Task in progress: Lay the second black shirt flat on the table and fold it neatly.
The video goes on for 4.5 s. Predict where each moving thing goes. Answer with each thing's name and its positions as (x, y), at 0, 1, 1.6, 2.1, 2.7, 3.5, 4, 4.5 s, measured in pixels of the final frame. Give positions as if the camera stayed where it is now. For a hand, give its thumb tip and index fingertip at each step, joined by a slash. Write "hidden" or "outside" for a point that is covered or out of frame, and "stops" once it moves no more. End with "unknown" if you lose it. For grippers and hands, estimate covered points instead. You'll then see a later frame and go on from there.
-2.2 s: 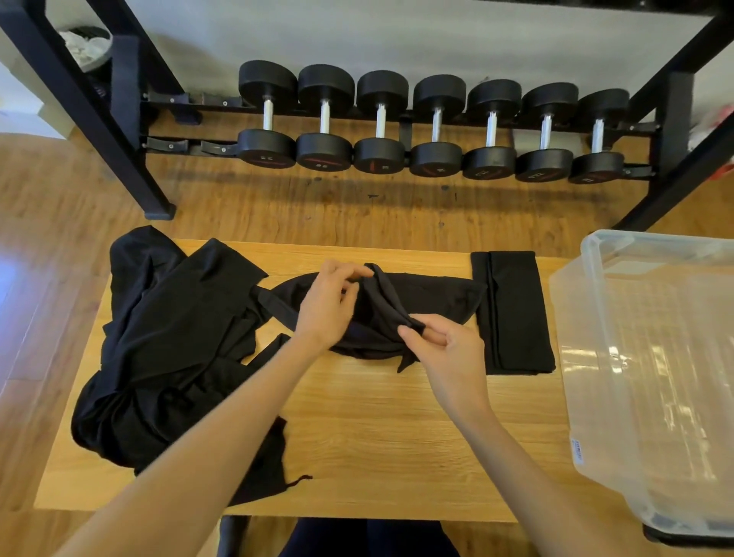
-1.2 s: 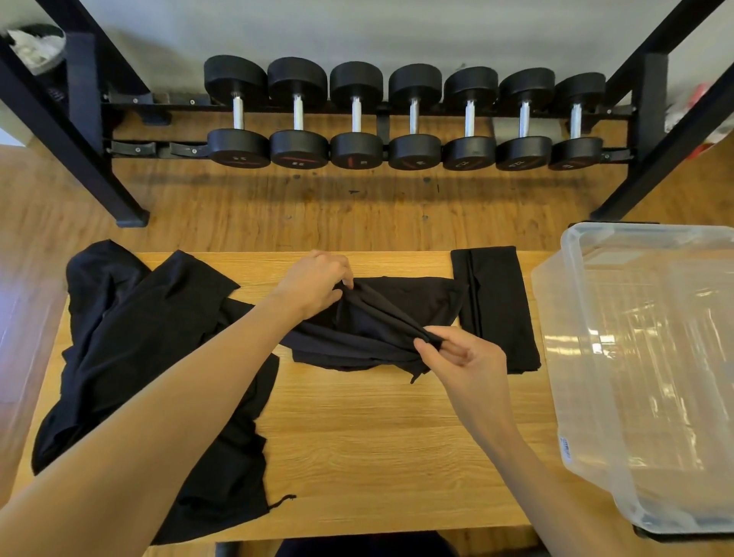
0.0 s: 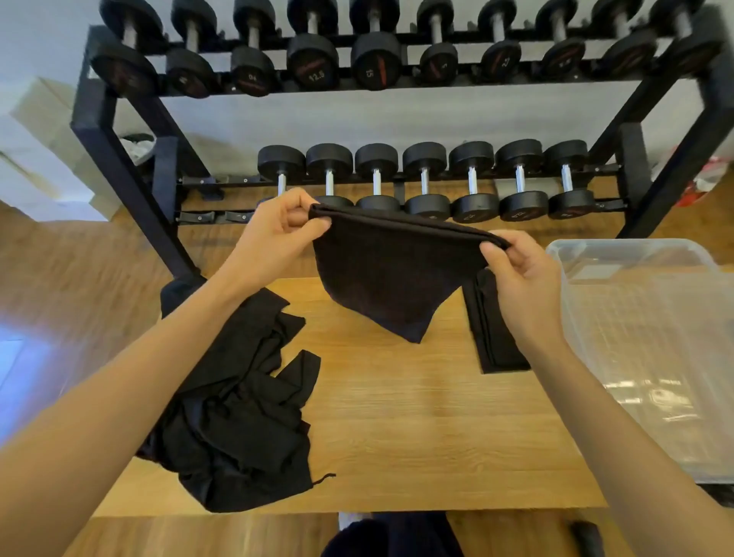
black shirt: (396, 262) (404, 451) (396, 413) (394, 357) (392, 353) (394, 348) stops
left hand: (326, 222)/(329, 220) (302, 390)/(315, 387) (340, 319)/(340, 322) (343, 278)/(344, 275) (375, 335)/(366, 306) (377, 383)/(365, 350) (360, 402)/(320, 355) (356, 395)/(318, 357)
right hand: (486, 245)/(478, 233) (524, 365)/(501, 364) (437, 312)/(432, 313) (430, 272)/(431, 273) (400, 326)/(409, 299) (418, 375)/(430, 345) (412, 419)/(413, 390) (399, 438)/(397, 402)

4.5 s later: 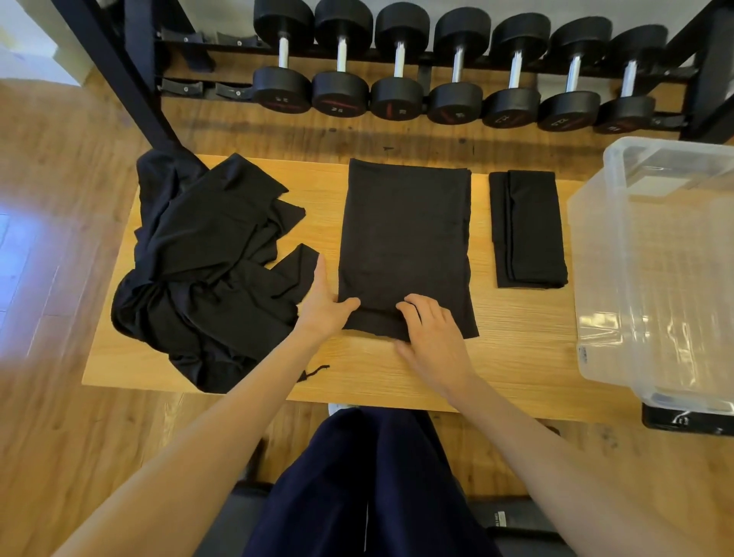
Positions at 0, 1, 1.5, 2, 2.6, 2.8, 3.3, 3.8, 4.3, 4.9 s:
black shirt: (406, 250) (411, 220) (410, 224) (408, 241) (409, 236) (409, 237) (408, 235) (411, 207) stops
left hand: (358, 296)/(319, 252) (355, 245)/(341, 264) (352, 230)/(347, 252) (349, 249)/(344, 265) (390, 287)/(382, 244) (388, 302)/(383, 244) (351, 291)/(356, 281) (353, 214)/(355, 213) (360, 189)/(353, 179) (372, 203)/(374, 173)
right hand: (399, 343)/(400, 308) (449, 245)/(446, 247) (456, 242)/(453, 243) (456, 256)/(468, 258) (411, 279)/(410, 247) (415, 291)/(419, 252) (455, 291)/(449, 280) (465, 212)/(456, 217) (461, 188)/(457, 201) (429, 217)/(427, 190)

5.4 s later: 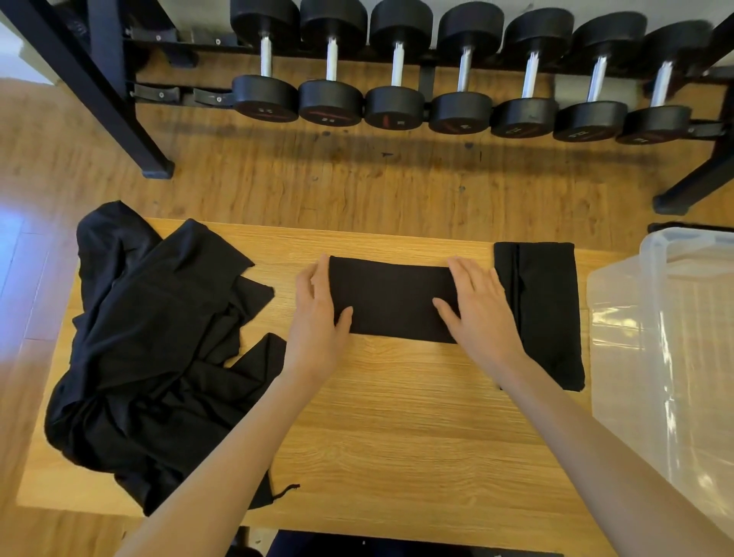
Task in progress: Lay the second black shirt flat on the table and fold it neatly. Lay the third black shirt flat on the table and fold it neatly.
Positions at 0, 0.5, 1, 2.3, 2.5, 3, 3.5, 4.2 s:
black shirt: (396, 300) (399, 304) (516, 303) (555, 319) (543, 314) (543, 315) (538, 309) (538, 309)
left hand: (347, 303)/(320, 252) (350, 297)/(340, 293) (493, 237)/(495, 224) (533, 263)/(558, 232) (532, 299)/(553, 269) (529, 297)/(548, 263) (382, 303)/(393, 274) (158, 368)/(150, 330)
right hand: (437, 296)/(451, 257) (439, 311)/(460, 312) (545, 349)/(545, 345) (565, 385)/(591, 373) (530, 368)/(549, 340) (520, 374)/(541, 349) (427, 333)/(421, 328) (212, 338)/(218, 341)

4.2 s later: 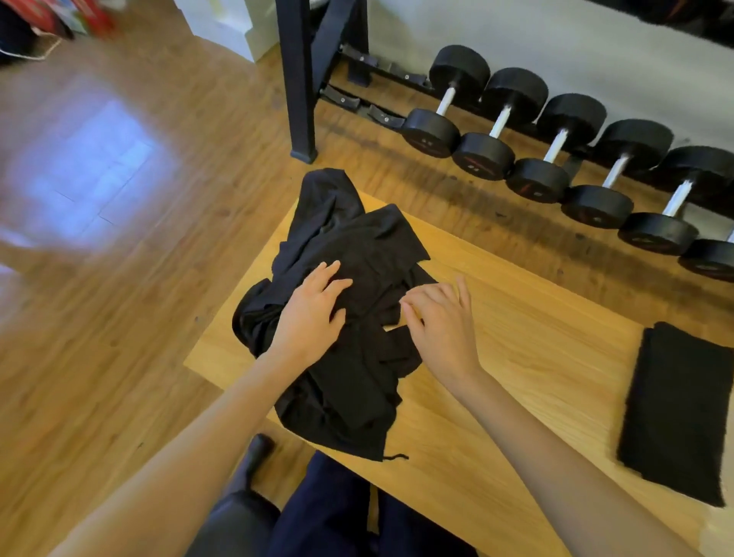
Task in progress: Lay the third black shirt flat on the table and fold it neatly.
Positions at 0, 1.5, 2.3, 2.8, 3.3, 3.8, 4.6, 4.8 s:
black shirt with small white logo: (350, 310) (344, 290) (366, 274) (333, 295) (345, 284) (351, 277) stops
left hand: (346, 306)/(349, 275) (298, 258)/(312, 272) (331, 255)/(332, 251) (298, 243)/(312, 249) (308, 213)/(326, 217) (286, 225)/(292, 230) (355, 272)/(363, 271) (337, 254)/(355, 260)
right hand: (407, 301)/(403, 306) (429, 229)/(417, 235) (462, 199)/(455, 200) (357, 247)/(361, 226) (308, 298)/(323, 306) (375, 250)/(370, 249) (392, 233)/(385, 222) (368, 273)/(363, 270)

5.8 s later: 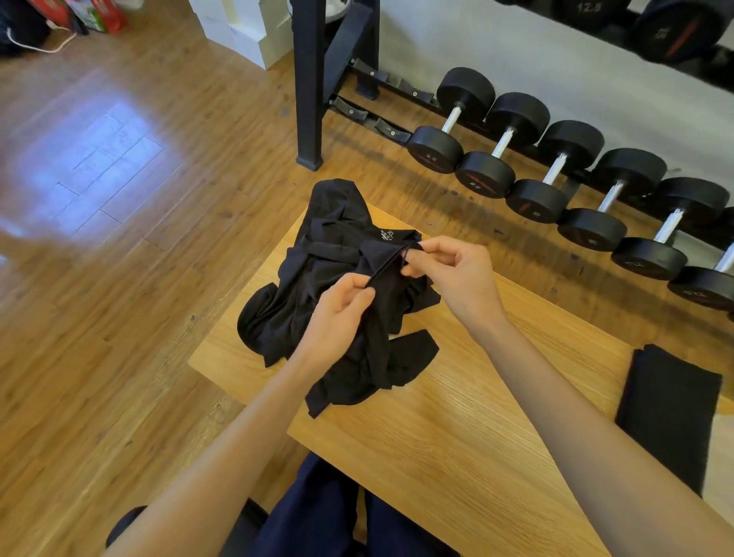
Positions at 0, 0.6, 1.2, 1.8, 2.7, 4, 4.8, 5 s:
black shirt with small white logo: (373, 287) (392, 281) (385, 289) (366, 291) stops
left hand: (371, 290)/(381, 290) (366, 273)/(372, 282) (357, 273)/(374, 283) (363, 273)/(372, 296) (360, 277)/(369, 299) (374, 311)/(377, 292) (368, 302)/(383, 295) (358, 317)/(349, 287)
right hand: (407, 253)/(403, 253) (477, 239)/(466, 247) (462, 253)/(442, 228) (380, 284)/(379, 272) (376, 297)/(369, 284) (383, 276)/(376, 280) (378, 286)/(377, 294) (407, 270)/(404, 282)

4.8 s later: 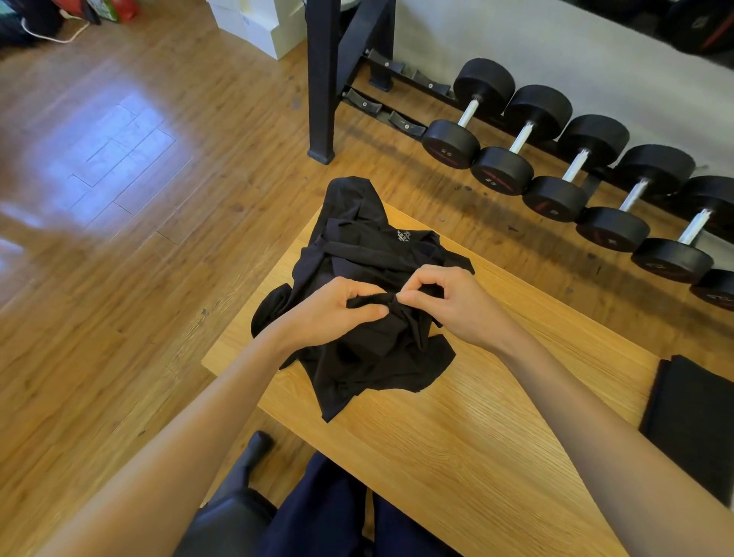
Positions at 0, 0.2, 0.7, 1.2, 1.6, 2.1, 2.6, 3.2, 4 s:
black shirt with small white logo: (382, 301) (383, 302) (383, 304) (377, 305) (379, 303) (412, 286) (513, 236) (628, 204) (673, 228)
left hand: (386, 309)/(402, 302) (377, 325)/(368, 294) (340, 324)/(338, 310) (314, 300)/(294, 310) (306, 295)/(304, 284) (349, 263)/(354, 255) (504, 164)/(505, 162) (603, 78)/(601, 81) (566, 118)/(568, 106)
right hand: (397, 293)/(396, 301) (428, 277)/(424, 290) (451, 273)/(445, 285) (457, 276)/(451, 286) (463, 277)/(457, 286) (513, 267)/(506, 275) (660, 246)/(658, 247) outside outside

